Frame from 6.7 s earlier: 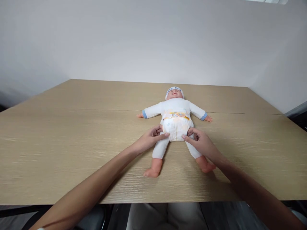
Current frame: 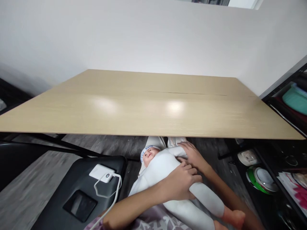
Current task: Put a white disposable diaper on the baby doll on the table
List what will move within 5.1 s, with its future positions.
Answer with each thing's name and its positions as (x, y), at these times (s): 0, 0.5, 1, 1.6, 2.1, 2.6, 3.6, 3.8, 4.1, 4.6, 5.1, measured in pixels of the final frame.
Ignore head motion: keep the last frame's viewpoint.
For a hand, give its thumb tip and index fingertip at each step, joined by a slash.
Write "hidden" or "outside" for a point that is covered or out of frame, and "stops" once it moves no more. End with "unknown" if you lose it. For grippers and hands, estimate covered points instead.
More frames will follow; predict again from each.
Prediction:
baby doll in white outfit: (172, 177) (171, 181) (189, 162) (184, 141) (177, 121) (176, 98) (175, 89) stops
white disposable diaper: (177, 141) (177, 141) (177, 141) (177, 141) (177, 141) (177, 141) (177, 141) (177, 141) (177, 141) (179, 154) (193, 160)
left hand: (197, 197)/(200, 185) (173, 215)/(177, 194) (160, 157)/(150, 142) (157, 130)/(158, 121) (158, 111)/(153, 106) (158, 91)/(154, 87) (157, 92)/(155, 86) (170, 113)/(171, 109) (174, 161)/(172, 163) unknown
right hand: (179, 157)/(177, 147) (172, 156)/(169, 149) (199, 139)/(198, 131) (202, 127)/(204, 123) (195, 113)/(196, 111) (192, 95)/(192, 92) (192, 96)/(195, 89) (190, 116)/(189, 110) (192, 154)/(191, 151) (182, 146)/(185, 149) (194, 160)/(194, 149)

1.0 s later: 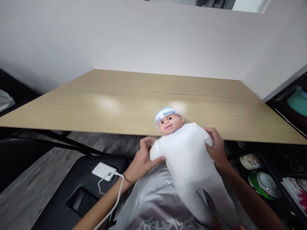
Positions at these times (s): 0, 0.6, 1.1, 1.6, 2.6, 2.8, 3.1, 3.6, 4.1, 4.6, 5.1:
baby doll in white outfit: (192, 163) (187, 142) (180, 122) (179, 99) (179, 90) stops
white disposable diaper: (180, 142) (180, 142) (180, 142) (180, 142) (180, 142) (180, 142) (180, 142) (182, 155) (197, 160) (182, 147) (183, 148)
left hand: (162, 157)/(153, 141) (160, 130)/(161, 121) (161, 111)/(157, 107) (161, 91)/(158, 88) (160, 93)/(159, 87) (173, 113)/(174, 109) (176, 162)/(174, 163) unknown
right hand: (202, 140)/(201, 133) (205, 129)/(207, 124) (198, 114)/(199, 112) (194, 96)/(195, 93) (195, 98)/(198, 91) (193, 117)/(192, 111) (194, 155)/(193, 152) (184, 147)/(187, 151) (196, 161)/(197, 150) (190, 150)/(195, 143) (194, 137)/(197, 129)

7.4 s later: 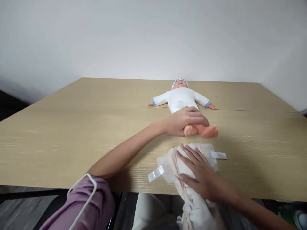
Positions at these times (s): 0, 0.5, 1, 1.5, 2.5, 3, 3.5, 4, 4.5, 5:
baby doll in white outfit: (183, 104) (177, 98) (178, 97) (182, 101) (180, 105) (181, 118) stops
white disposable diaper: (189, 185) (185, 142) (183, 137) (182, 132) (182, 132) (182, 129) (181, 106) (182, 119) (184, 123) (182, 125)
left hand: (199, 133)/(208, 132) (199, 109)/(202, 93) (197, 111)/(200, 97) (184, 127)/(192, 113) (161, 134)/(174, 133) (172, 137)/(174, 133) (178, 92)/(176, 96) (175, 101)/(171, 113) (189, 106)/(188, 104) (198, 120)/(195, 111)
right hand: (180, 176)/(175, 153) (172, 123)/(172, 114) unknown

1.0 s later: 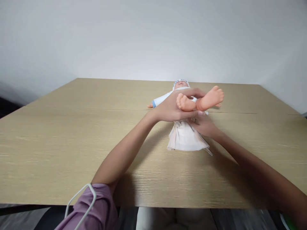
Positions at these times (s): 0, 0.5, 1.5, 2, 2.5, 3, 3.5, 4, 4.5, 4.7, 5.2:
baby doll in white outfit: (183, 101) (188, 106) (185, 108) (187, 121) stops
white disposable diaper: (187, 142) (186, 136) (186, 136) (185, 134) (184, 109) (186, 123) (187, 126) (185, 128) stops
left hand: (206, 117)/(208, 102) (191, 134)/(200, 118) (165, 139)/(178, 139) (175, 142)/(178, 138) (182, 95)/(179, 99) (179, 105)/(174, 116) (193, 110)/(193, 108) (202, 124)/(199, 114) (202, 124)/(198, 114) (201, 124)/(201, 110) (201, 125)/(201, 104)

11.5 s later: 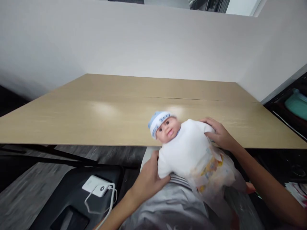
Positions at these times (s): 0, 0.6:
baby doll in white outfit: (199, 158) (177, 192)
white disposable diaper: (214, 178) (192, 196)
left hand: (167, 175)/(164, 159) (154, 217)/(148, 197)
right hand: (205, 134)/(197, 126) (187, 169)/(186, 170)

